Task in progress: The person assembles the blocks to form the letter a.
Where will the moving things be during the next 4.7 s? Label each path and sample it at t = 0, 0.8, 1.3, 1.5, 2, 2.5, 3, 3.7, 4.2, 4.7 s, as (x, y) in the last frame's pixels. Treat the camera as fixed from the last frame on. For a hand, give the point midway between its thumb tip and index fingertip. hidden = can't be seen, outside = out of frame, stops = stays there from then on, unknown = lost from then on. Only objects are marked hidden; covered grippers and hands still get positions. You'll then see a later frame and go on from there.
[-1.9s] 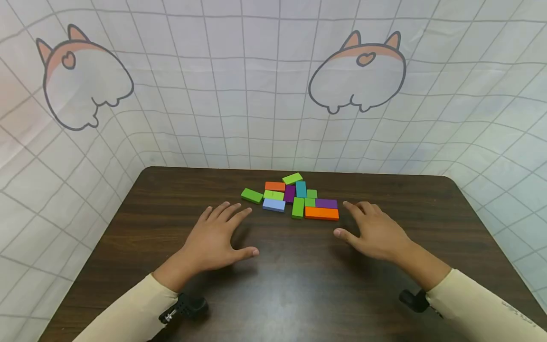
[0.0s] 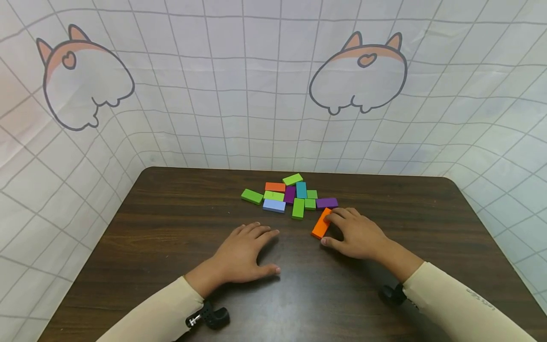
left hand: (279, 246) (293, 248) (307, 250) (312, 251) stops
right hand: (321, 228) (321, 231) (319, 232) (319, 232) (319, 232) (319, 228) (316, 205) (311, 196) (311, 192) (314, 189)

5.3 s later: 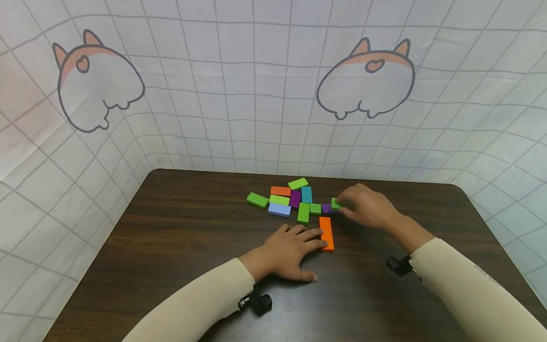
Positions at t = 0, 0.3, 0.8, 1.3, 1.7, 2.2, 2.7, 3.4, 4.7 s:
small green square block: (337, 203) (340, 214) (340, 232) (336, 249) (332, 257) stops
right hand: (335, 206) (339, 215) (339, 235) (335, 250) (331, 257) (329, 258) (328, 252) (324, 239) (323, 239)

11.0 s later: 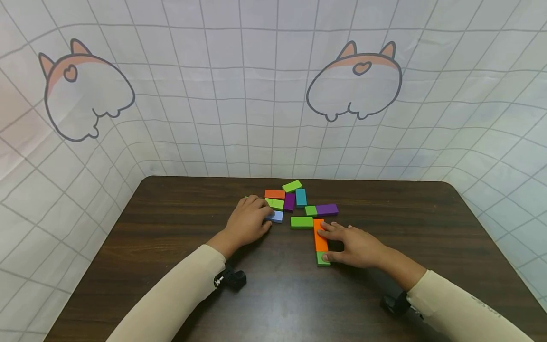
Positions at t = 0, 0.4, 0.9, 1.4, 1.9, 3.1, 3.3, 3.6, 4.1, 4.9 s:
green rectangular block: (252, 203) (252, 203) (252, 203) (252, 203) (252, 203) (252, 203) (252, 204) (252, 204) (249, 207) (248, 214)
left hand: (272, 216) (271, 217) (275, 217) (277, 218) (278, 218) (258, 205) (256, 204) (253, 206) (247, 208) (248, 215)

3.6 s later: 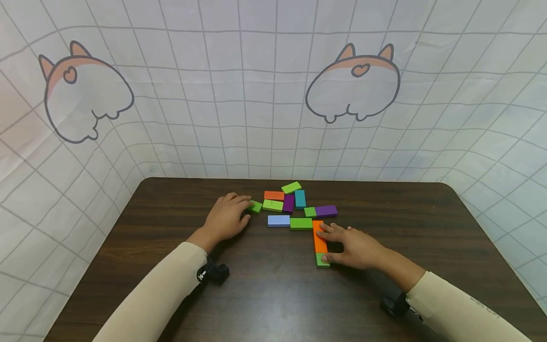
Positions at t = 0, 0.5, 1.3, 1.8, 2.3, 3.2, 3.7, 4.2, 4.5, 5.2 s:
green rectangular block: (251, 205) (248, 208) (247, 215) (248, 216) (249, 218) (257, 232) (277, 251) (291, 267) (297, 272) (310, 280)
left hand: (252, 208) (247, 210) (248, 216) (248, 218) (249, 216) (254, 232) (273, 251) (286, 265) (293, 270) (305, 279)

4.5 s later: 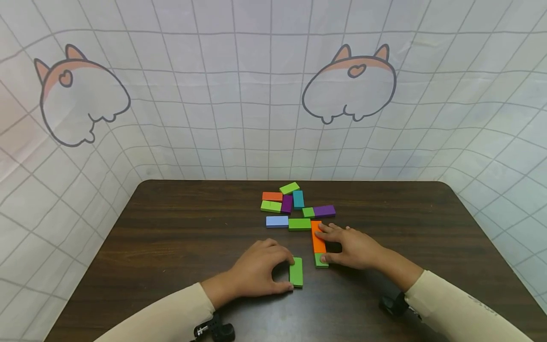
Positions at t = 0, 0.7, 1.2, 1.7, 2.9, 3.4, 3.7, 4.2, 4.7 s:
green rectangular block: (296, 273) (308, 281) (317, 281) (323, 281) stops
left hand: (292, 271) (304, 279) (313, 280) (317, 280) (311, 267) (289, 229) (274, 215) (270, 211) (264, 212)

